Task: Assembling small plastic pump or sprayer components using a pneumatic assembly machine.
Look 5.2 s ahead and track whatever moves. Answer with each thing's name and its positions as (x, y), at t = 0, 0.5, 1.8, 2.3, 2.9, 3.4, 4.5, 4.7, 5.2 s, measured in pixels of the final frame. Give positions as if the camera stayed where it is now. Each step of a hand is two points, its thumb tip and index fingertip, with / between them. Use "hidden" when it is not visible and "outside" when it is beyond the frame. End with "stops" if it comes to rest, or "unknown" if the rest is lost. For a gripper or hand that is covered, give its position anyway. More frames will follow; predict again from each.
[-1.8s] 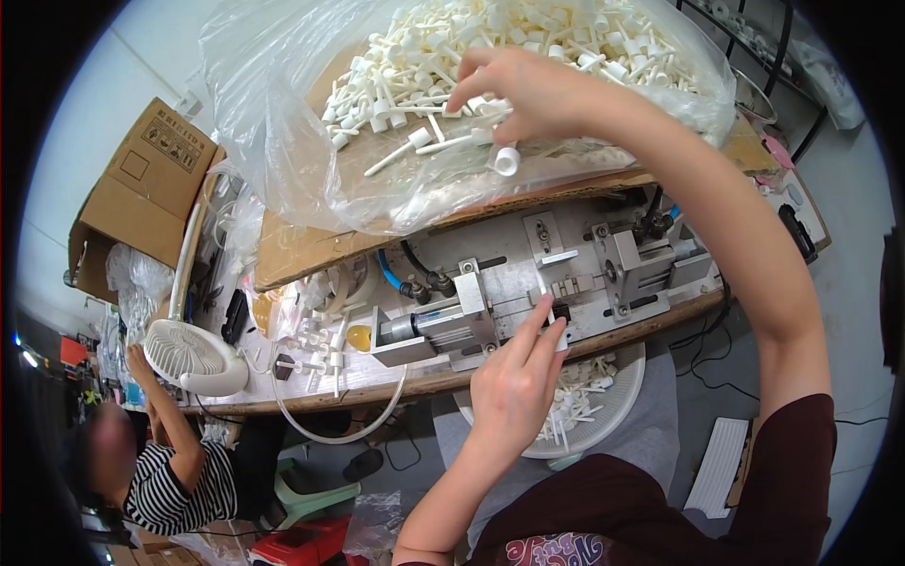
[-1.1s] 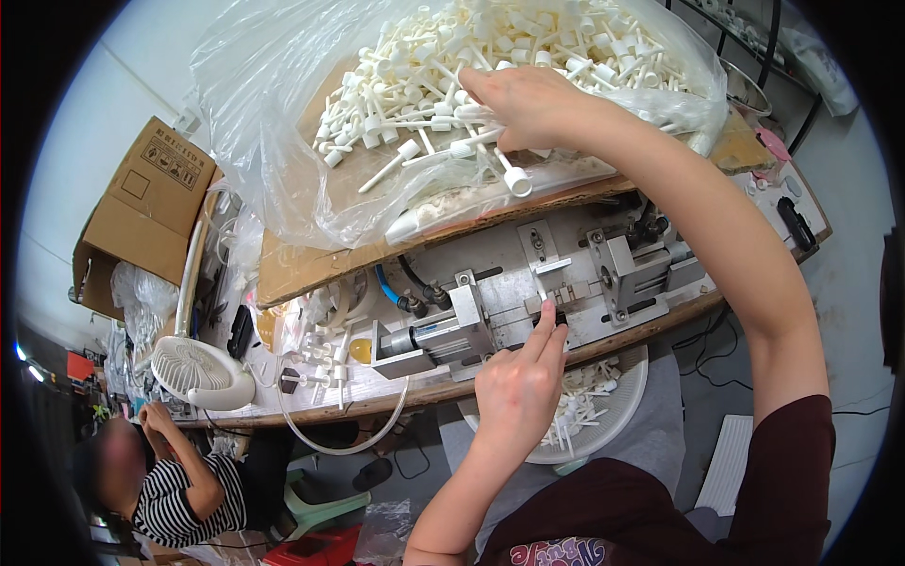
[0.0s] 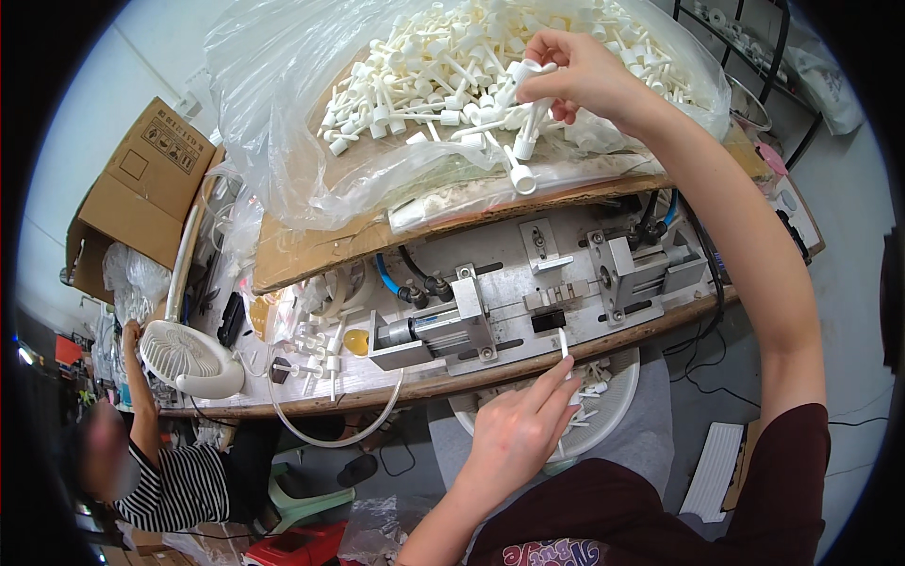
white plastic pump stem with cap: hidden (526, 81) (546, 302) (543, 301) (545, 302) (547, 316) hidden hidden hidden
white plastic pump stem with cap: hidden hidden (511, 371) (481, 369) (470, 377) (491, 390) (550, 322) (550, 322) hidden
white plastic pump stem with cap: (526, 79) (545, 68) (477, 372) (443, 387) (469, 385) (470, 370) (504, 360) (525, 349) (541, 305)
white plastic pump stem with cap: (529, 132) (546, 154) (546, 154) (546, 154) (546, 154) (546, 154) (546, 154) (546, 154) (553, 183)
white plastic pump stem with cap: (519, 171) (519, 171) (519, 171) (519, 171) (519, 171) (519, 171) (519, 171) (519, 171) (541, 165)
left hand: (574, 409)/(573, 385) (587, 417)/(580, 369) (508, 364)/(526, 352) (483, 367)/(490, 338) (488, 365)/(508, 348) (416, 366)/(492, 326) (525, 408)/(506, 372) (536, 392)/(529, 361) (550, 357)/(550, 331)
right hand: (524, 91)/(526, 77) (554, 60)/(553, 58) (574, 364)/(568, 344) (567, 361)/(556, 340) (572, 361)/(563, 339) (561, 392)/(548, 369) (552, 343)/(551, 314) (525, 221)/(547, 176) (535, 164)/(527, 158)

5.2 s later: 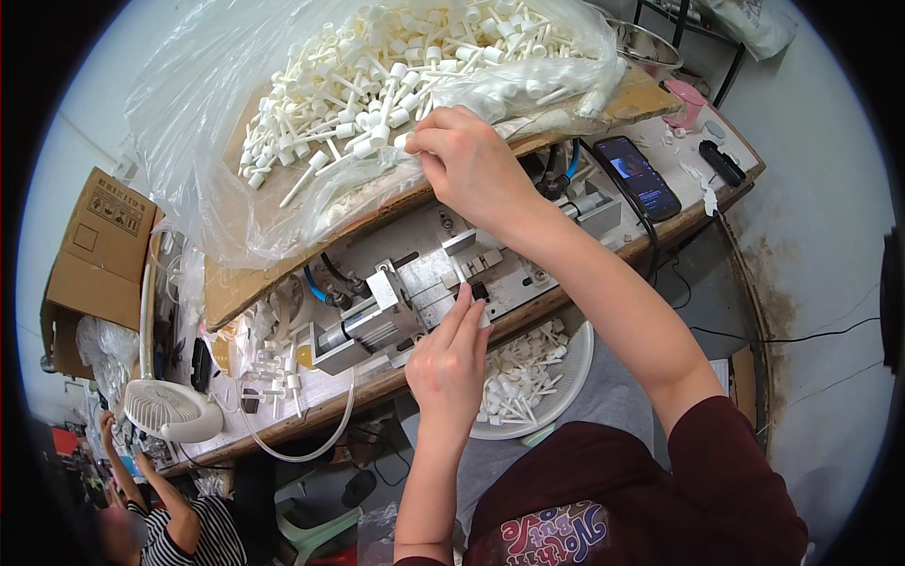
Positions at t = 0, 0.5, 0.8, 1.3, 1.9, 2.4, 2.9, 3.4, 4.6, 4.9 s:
white plastic pump stem with cap: (431, 167) (439, 195) (481, 247) (516, 270) (514, 273) (514, 282) (501, 335) (462, 297) (487, 326) (459, 338)
white plastic pump stem with cap: (421, 153) (456, 206) (501, 256) (537, 276) (535, 282) (535, 290) (522, 336) (547, 262) (521, 291) (487, 294)
left hand: (484, 330)/(477, 305) (486, 326)/(477, 302) (486, 322)/(479, 302) (485, 321)/(478, 302) (486, 322)/(478, 302) (486, 326)/(477, 302) (474, 351)/(485, 323) (476, 335)/(470, 309) (498, 367)/(493, 340) (471, 383)/(461, 354)
right hand: (423, 153)/(415, 150) (468, 216)/(456, 196) (509, 265)/(501, 246) (544, 288)/(534, 267) (541, 293)/(531, 273) (540, 299)/(531, 281) (524, 344)/(515, 327) (557, 289)/(552, 269) (523, 343)/(525, 306) (505, 338)/(500, 314)

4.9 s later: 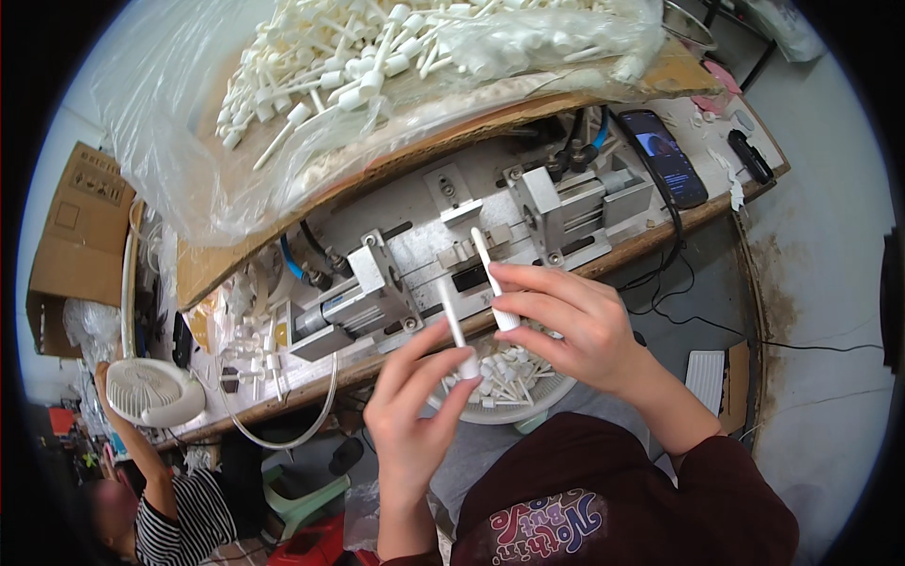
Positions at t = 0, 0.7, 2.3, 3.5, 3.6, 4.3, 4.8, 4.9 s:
white plastic pump stem with cap: (457, 328) (444, 341) hidden hidden hidden hidden hidden hidden
white plastic pump stem with cap: (493, 279) (465, 257) hidden hidden hidden hidden hidden hidden
left hand: (468, 379)/(459, 348) (465, 389)/(445, 361) (555, 383)/(529, 334) outside outside outside (494, 516)/(499, 489) (492, 513)/(498, 491)
right hand: (510, 332)/(508, 305) (499, 316)/(496, 304) unknown

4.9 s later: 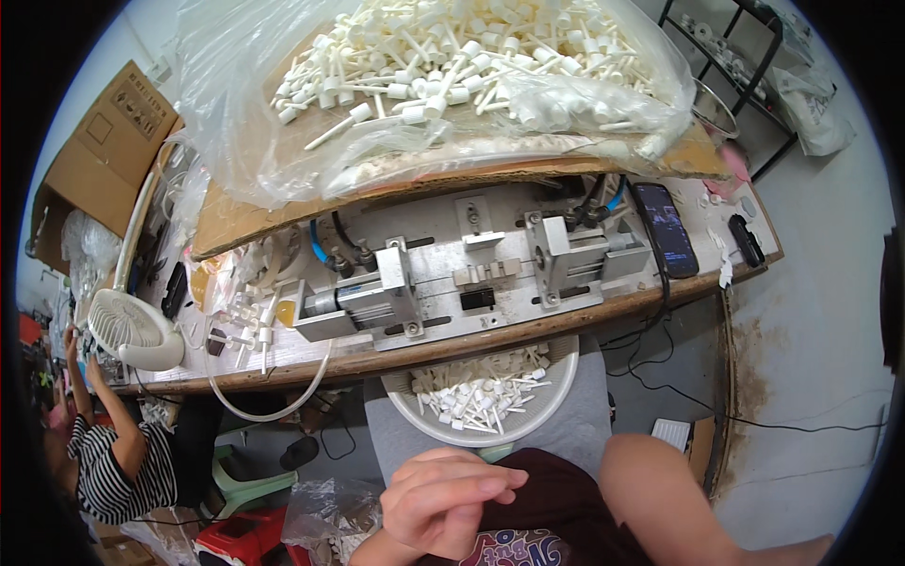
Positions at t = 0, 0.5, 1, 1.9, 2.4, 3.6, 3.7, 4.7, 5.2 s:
white plastic pump stem with cap: hidden hidden hidden (446, 78) (449, 96) (494, 291) (492, 287) (485, 275) (486, 322)
white plastic pump stem with cap: hidden hidden hidden hidden hidden (579, 347) (579, 349) (561, 355) (541, 341)
white plastic pump stem with cap: hidden hidden hidden hidden hidden (592, 347) (592, 350) (589, 351) (571, 343)
left hand: (479, 499)/(488, 479) (476, 480)/(484, 465) unknown

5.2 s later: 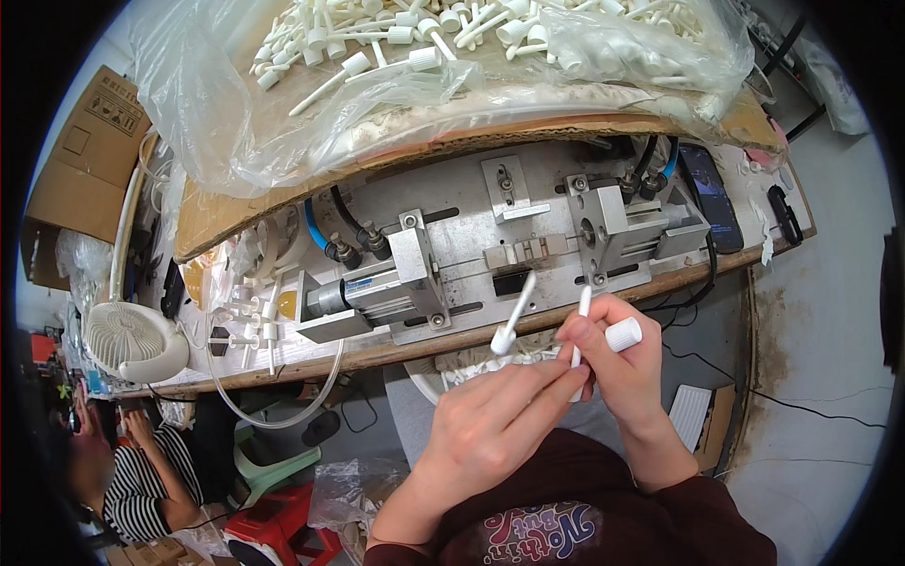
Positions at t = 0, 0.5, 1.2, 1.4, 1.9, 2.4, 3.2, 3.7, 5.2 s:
white plastic pump stem with cap: (580, 337) (513, 259) (523, 323) hidden hidden hidden hidden hidden hidden
white plastic pump stem with cap: (614, 338) (648, 318) (528, 274) (512, 260) hidden hidden hidden hidden hidden
white plastic pump stem with cap: (403, 64) (403, 64) (403, 64) (403, 64) (374, 36) (437, 175) (507, 275) (510, 261) hidden
white plastic pump stem with cap: hidden hidden hidden hidden hidden hidden hidden (587, 35) (529, 284)
white plastic pump stem with cap: hidden hidden hidden hidden hidden hidden outside outside (452, 356)
left hand: (560, 398)/(577, 370) (522, 323)/(525, 293) (524, 384)/(522, 353) (519, 402)/(505, 365) (420, 56)/(390, 40) (471, 245)/(462, 177) (517, 336)/(519, 304) (521, 323)/(524, 295) (473, 353)/(497, 346)
right hand: (570, 323)/(571, 334) (683, 351)/(639, 277) (550, 335)/(548, 310) (537, 334)/(539, 319) (530, 329)/(539, 318) outside (476, 15)/(483, 10) (578, 2)/outside (551, 342)/(543, 311)

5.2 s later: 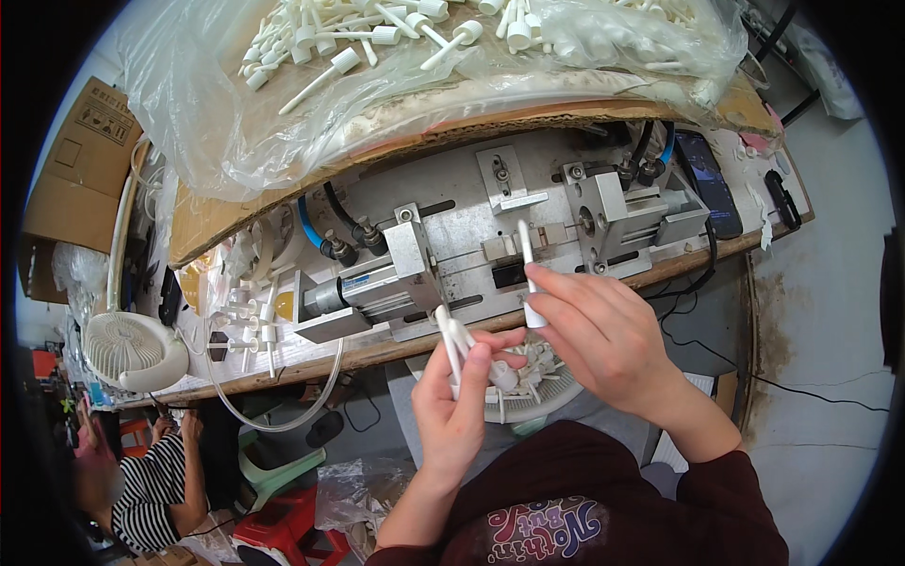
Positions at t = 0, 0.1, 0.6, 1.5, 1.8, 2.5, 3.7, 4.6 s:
white plastic pump stem with cap: (530, 275) (516, 271) (511, 250) hidden hidden hidden hidden hidden
white plastic pump stem with cap: (478, 348) (467, 355) (454, 364) (467, 375) (469, 376) (463, 354) (513, 282) hidden
white plastic pump stem with cap: (467, 351) (453, 356) (442, 366) (467, 371) (469, 371) (448, 342) (497, 314) (512, 271)
white plastic pump stem with cap: (454, 351) (439, 358) (421, 365) (450, 382) (451, 383) (432, 344) (463, 325) (442, 310)
left hand: (476, 346)/(499, 339) (462, 350)/(487, 343) (444, 360)/(470, 352) (475, 382)/(495, 370) (475, 382)/(496, 369) (453, 353)/(492, 344) (474, 333)/(505, 307) (480, 368)/(450, 329)
right hand: (554, 333)/(545, 301) (553, 330)/(539, 299) (548, 320)/(528, 292) outside outside (529, 409)/(501, 392) (539, 384)/(521, 359) (455, 127)/(468, 93)

